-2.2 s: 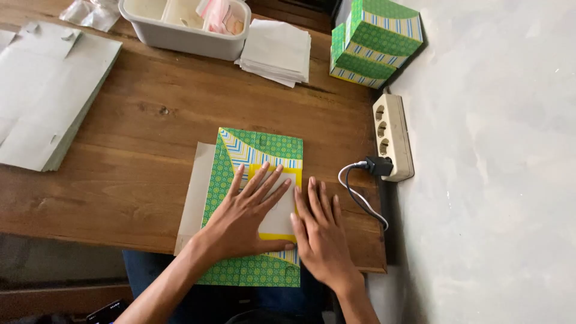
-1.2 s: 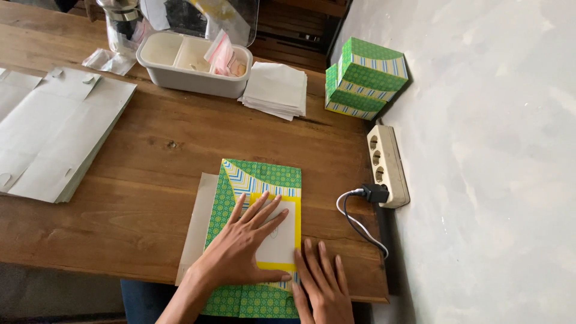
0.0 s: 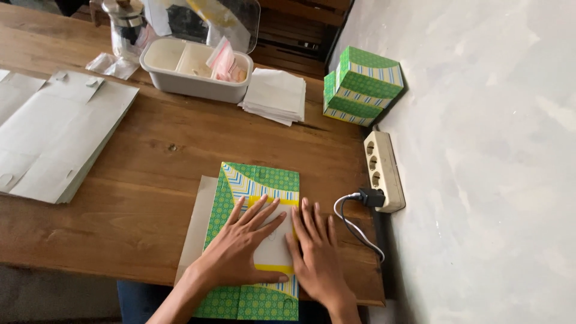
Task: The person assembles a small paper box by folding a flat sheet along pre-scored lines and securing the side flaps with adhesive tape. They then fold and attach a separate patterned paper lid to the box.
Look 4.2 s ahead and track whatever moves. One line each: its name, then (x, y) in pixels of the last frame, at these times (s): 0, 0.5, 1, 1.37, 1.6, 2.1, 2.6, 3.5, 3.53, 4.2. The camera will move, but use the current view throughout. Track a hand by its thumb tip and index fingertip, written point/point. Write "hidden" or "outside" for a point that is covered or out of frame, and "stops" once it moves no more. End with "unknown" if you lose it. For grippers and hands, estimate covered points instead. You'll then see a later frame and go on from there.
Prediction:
right hand: (286, 237)/(293, 206) (290, 289)/(295, 255) (295, 256)/(295, 226) (290, 225)/(292, 200) (286, 242)/(293, 211) (291, 280)/(298, 248) (298, 283)/(295, 254) (295, 230)/(299, 202) (295, 231)/(298, 202) (298, 288)/(294, 259)

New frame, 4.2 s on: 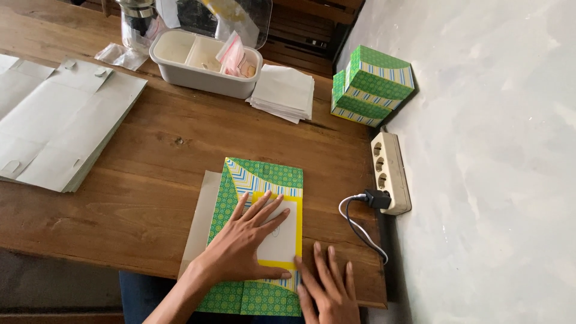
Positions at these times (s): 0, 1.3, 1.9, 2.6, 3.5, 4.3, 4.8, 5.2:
green patterned cardboard box blank: (252, 237) (241, 236) (228, 235) (227, 224) (269, 228) (232, 237) (243, 231) (253, 226)
left hand: (290, 278)/(290, 211) (224, 250)/(218, 220) (213, 225)/(192, 199) (204, 222)/(201, 186) (211, 255)/(143, 212) (134, 243)/(119, 215) (198, 284)/(189, 217) (233, 295)/(239, 247)
right hand: (299, 287)/(297, 257) (265, 231)/(279, 201) (248, 233)/(267, 201) (246, 228)/(263, 196) unknown

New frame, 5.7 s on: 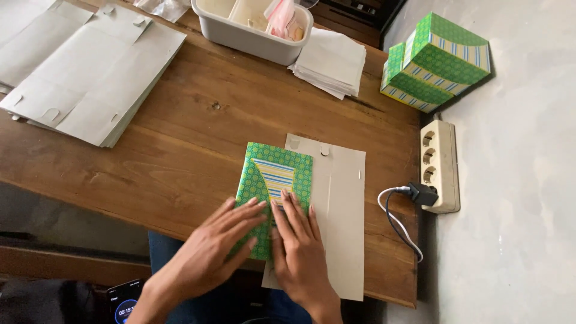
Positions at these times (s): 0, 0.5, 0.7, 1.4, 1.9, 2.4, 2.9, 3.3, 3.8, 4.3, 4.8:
left hand: (259, 243)/(269, 213) (250, 220)/(254, 182) (239, 214)/(253, 181) (250, 202)/(249, 163) (244, 256)/(238, 210) (251, 224)/(245, 185) (261, 211)/(246, 166) (254, 257)/(235, 208) (251, 247)/(237, 201) (258, 211)/(248, 170) (260, 205)/(249, 163)
right hand: (273, 231)/(271, 201) (261, 229)/(267, 199) (250, 226)/(259, 190) stops

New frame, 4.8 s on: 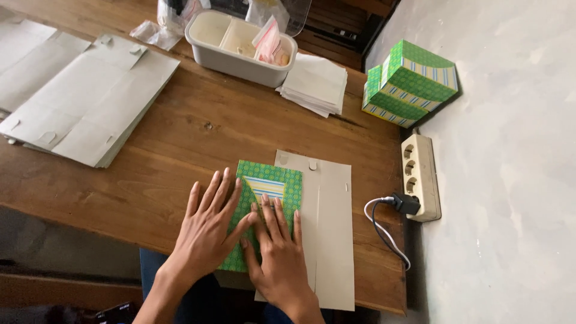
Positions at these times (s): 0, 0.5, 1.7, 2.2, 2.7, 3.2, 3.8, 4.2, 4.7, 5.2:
left hand: (252, 218)/(241, 178) (234, 271)/(226, 230) (237, 173)/(227, 138) (226, 241)/(218, 196) (230, 222)/(217, 179) (237, 188)/(225, 150) (232, 236)/(221, 187) (237, 191)/(225, 150) (237, 193)/(227, 153) (229, 246)/(216, 195)

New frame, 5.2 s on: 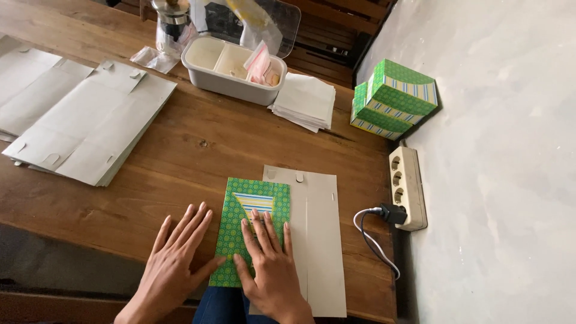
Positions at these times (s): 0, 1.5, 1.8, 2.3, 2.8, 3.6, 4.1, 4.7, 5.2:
green patterned cardboard box blank: (277, 240) (279, 237) (280, 237) (277, 234) (259, 232) (242, 231) (243, 222) stops
left hand: (224, 259)/(211, 210) (294, 259)/(264, 203) (271, 316)/(280, 246) (240, 286)/(247, 266) (190, 274)/(184, 273) outside/(288, 255) (274, 292)/(283, 266) (271, 307)/(282, 271) (277, 263)/(282, 233)
right hand: (234, 255)/(242, 219) (318, 264)/(317, 241) (319, 264)/(318, 241) (318, 263)/(316, 241) (318, 263)/(315, 242) (346, 259)/(338, 248) (352, 300)/(329, 272) (321, 262)/(320, 261) (281, 255)/(280, 247)

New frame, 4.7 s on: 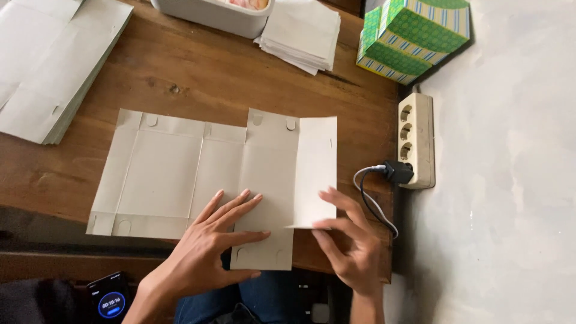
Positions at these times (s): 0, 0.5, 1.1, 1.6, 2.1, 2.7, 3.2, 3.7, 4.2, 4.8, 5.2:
green patterned cardboard box blank: (225, 183) (221, 182) (221, 177) (220, 177) (223, 176) (227, 171) (219, 161) stops
left hand: (260, 275)/(271, 238) (266, 231)/(271, 198) (268, 221)/(276, 211) (264, 218)/(281, 197) (276, 233)/(292, 208) (295, 196)/(316, 185) (298, 173)/(303, 174) (297, 168)/(304, 173) (298, 173)/(305, 177) (296, 179)/(305, 176) (294, 183)/(302, 180)
right hand: (315, 231)/(313, 229) (269, 224)/(268, 216) (287, 268)/(286, 261) (286, 261)/(277, 249) (298, 243)/(290, 239) (314, 213)/(305, 215) (317, 200)/(306, 198) (324, 196)/(310, 196) (313, 189)/(308, 188) (324, 190)/(306, 189) (318, 193)/(303, 191)

